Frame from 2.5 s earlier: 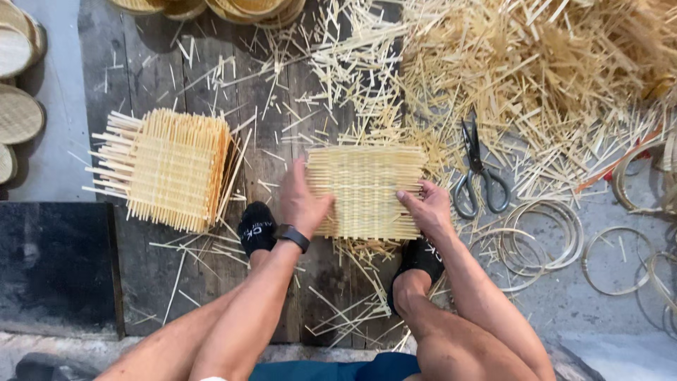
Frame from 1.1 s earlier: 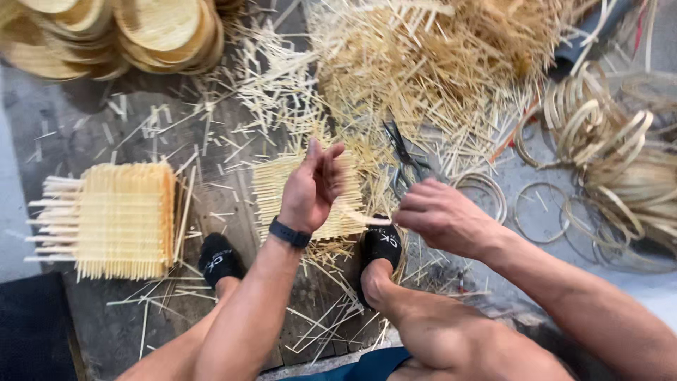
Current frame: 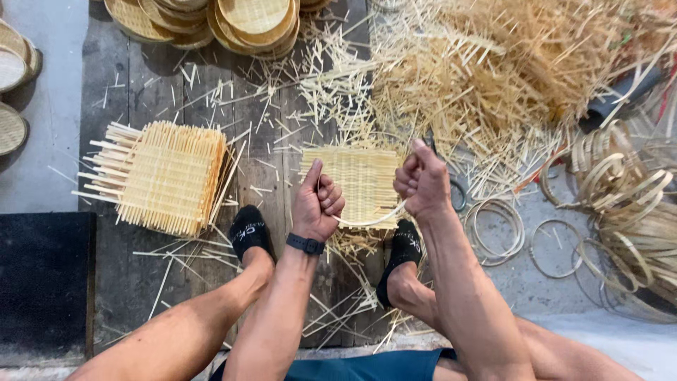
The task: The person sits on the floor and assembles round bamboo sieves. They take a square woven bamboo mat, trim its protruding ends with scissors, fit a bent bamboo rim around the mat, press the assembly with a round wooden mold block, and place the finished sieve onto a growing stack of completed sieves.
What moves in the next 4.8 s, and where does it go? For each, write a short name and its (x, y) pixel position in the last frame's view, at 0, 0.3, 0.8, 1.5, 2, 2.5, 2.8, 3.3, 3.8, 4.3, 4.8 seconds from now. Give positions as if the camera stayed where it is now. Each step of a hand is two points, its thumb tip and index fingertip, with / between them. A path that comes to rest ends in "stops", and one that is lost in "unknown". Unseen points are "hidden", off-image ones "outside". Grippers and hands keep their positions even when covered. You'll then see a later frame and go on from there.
bamboo rim ring: (365, 185) (361, 189) (363, 194) (344, 196) (348, 186) (344, 188) (342, 189) (340, 191) (340, 193) (354, 191) (346, 200)
left hand: (314, 160)/(322, 182) (307, 161)/(316, 181) (321, 173)/(325, 191) (302, 184)/(308, 189) (314, 181)/(310, 175) (311, 186)/(309, 180) (312, 183)/(308, 177) (312, 184)/(307, 178) (313, 180)/(307, 183) (339, 161)/(340, 160) (336, 161)/(334, 161)
right hand: (419, 139)/(417, 164) (419, 144)/(398, 164) (401, 154)/(399, 173) (380, 176)/(376, 181) (378, 182)/(383, 177) (374, 183)/(379, 178) (373, 183)/(376, 179) (371, 183)/(374, 180) (372, 184)/(375, 183) (329, 222)/(332, 188) (345, 162)/(344, 157)

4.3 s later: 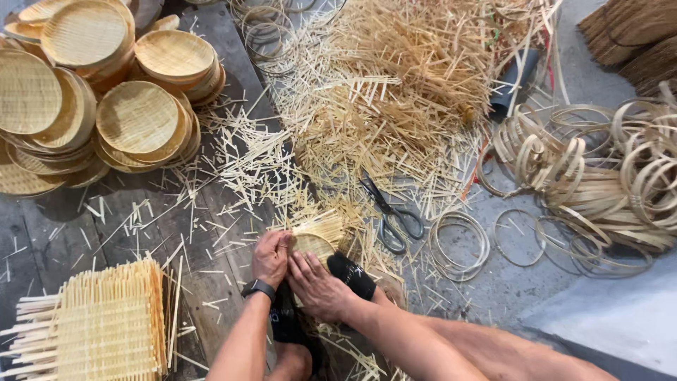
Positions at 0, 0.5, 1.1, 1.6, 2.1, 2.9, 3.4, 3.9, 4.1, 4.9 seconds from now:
woven bamboo mat: (315, 249) (306, 267) (309, 263) (302, 265) (300, 251) (304, 252) (309, 257) (310, 258) (309, 252) hidden
large metal scissors: (388, 213) (388, 213) (388, 213) (388, 213) (384, 211) (355, 250) (357, 249) (361, 240) (353, 236) (352, 236)
left hand: (287, 236)/(288, 233) (285, 233)/(285, 233) (295, 233)/(288, 228) (312, 298)/(314, 287) (320, 266)/(291, 238) (315, 270)/(297, 236) (319, 274)/(311, 238) (305, 275)/(320, 241) (332, 263)/(299, 239) (316, 286)/(324, 250)
right hand: (299, 302)/(289, 267) (291, 238)/(289, 232) (330, 224)/(323, 221) (404, 239)/(409, 235) (390, 238)/(395, 226) (348, 267)/(360, 271) (371, 262)/(385, 245) (374, 240)/(381, 231) (366, 245)/(377, 228) (369, 244)/(375, 226)

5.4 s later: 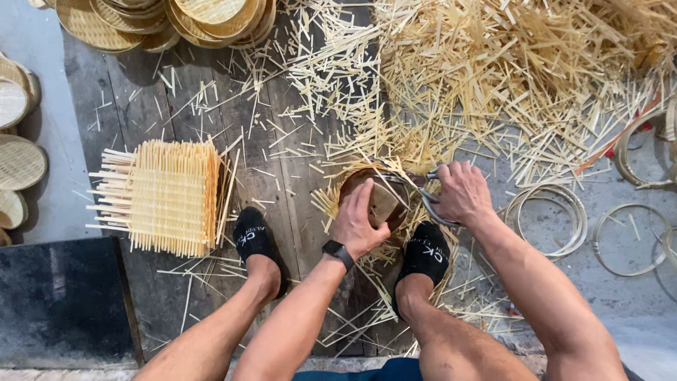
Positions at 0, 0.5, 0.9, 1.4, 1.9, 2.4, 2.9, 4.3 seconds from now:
round wooden mold block: (374, 199) (369, 203) (367, 201) (362, 198) (362, 196) (364, 199) (365, 201) (375, 216)
large metal scissors: (421, 182) (418, 187) (411, 182) (412, 183) (408, 180) (417, 181) (437, 180) (462, 157)
left hand: (383, 223)/(368, 178) (363, 228)/(382, 188) (385, 219)/(362, 180) (376, 217)/(355, 172) (383, 216)/(360, 174) (369, 223)/(383, 189) (365, 227)/(385, 196) (373, 176)/(367, 174)
right hand: (437, 197)/(449, 178) (438, 192)/(446, 183) (430, 195)/(442, 180) (430, 196)/(441, 180) (435, 190)/(443, 182) (442, 190)/(451, 186) (447, 194)/(461, 192) (401, 196)/(405, 198)

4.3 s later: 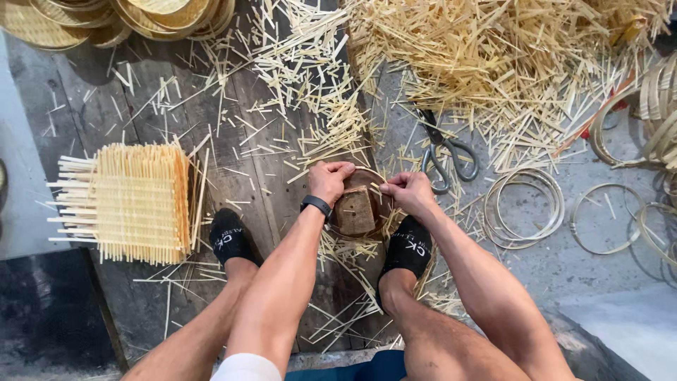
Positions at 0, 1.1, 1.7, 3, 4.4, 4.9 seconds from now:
bamboo rim ring: (358, 201) (352, 193) (357, 173) hidden hidden hidden
round wooden mold block: (357, 206) (351, 193) (371, 193) (512, 265) (528, 281) (545, 209)
left hand: (352, 166)/(347, 164) (342, 219)/(344, 216) (345, 190)/(342, 173) (64, 297)/(52, 271) (170, 345)/(170, 326) (87, 341)/(71, 318)
right hand: (382, 186)/(386, 187) (378, 206)/(376, 209) (367, 199)/(379, 178) (521, 308)/(510, 276) (541, 287)/(522, 274) (532, 233)/(525, 210)

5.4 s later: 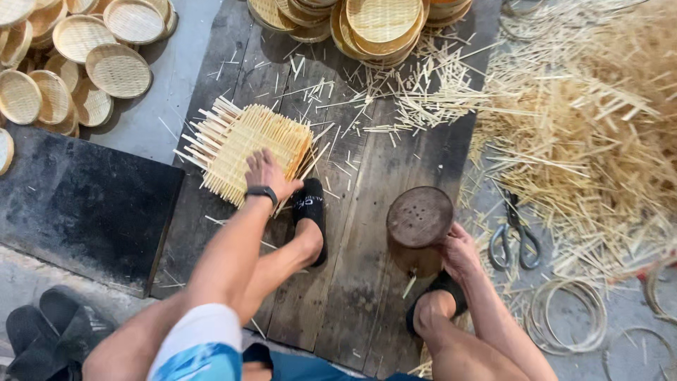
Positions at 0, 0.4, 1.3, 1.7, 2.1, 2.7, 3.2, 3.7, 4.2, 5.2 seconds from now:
round wooden mold block: (420, 219) (430, 238) hidden hidden hidden hidden hidden hidden hidden hidden
woven bamboo mat with long ends: (245, 151) (238, 149) (396, 196) (407, 229) (416, 229) stops
bamboo rim ring: hidden hidden hidden hidden hidden hidden (562, 332) (468, 257) (438, 279) (437, 253)
left hand: (298, 183)/(262, 147) (256, 199)/(254, 160) (379, 240)/(393, 228) (364, 225)/(344, 200) (370, 226)/(366, 219) (390, 259)/(414, 235) (385, 268)/(410, 242) (448, 212)/(460, 223) (436, 219)/(440, 246) (414, 207)/(420, 222)
right hand: (433, 235)/(434, 218) (471, 245)/(456, 242) (490, 240)/(459, 232) (437, 239)/(440, 233) (439, 236)/(446, 230) (446, 236)/(446, 234) (535, 326)/(560, 326) (541, 299)/(527, 294) (465, 256)/(478, 240) (508, 237)/(485, 236)

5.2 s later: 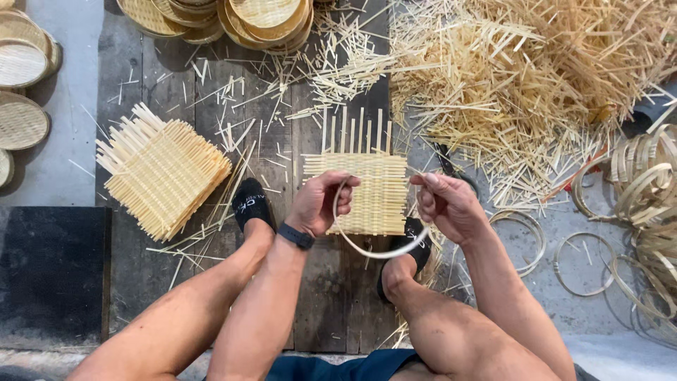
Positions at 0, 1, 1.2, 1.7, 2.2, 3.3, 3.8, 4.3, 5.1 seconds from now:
bamboo rim ring: (382, 212) (375, 222) (376, 226) (373, 219) (377, 175) (367, 194) (355, 196) stops
left hand: (342, 172)/(352, 185) (349, 180)/(351, 198) (352, 175)/(344, 190) (343, 173)/(351, 191) (319, 169)/(330, 195) (317, 166)/(328, 174) (323, 189)/(320, 185) stops
right hand: (431, 175)/(412, 181) (413, 183)/(409, 203) (405, 181)/(416, 205) (416, 177)/(423, 200) (435, 173)/(421, 195) (411, 190)/(408, 182) (387, 188)/(391, 179) stops

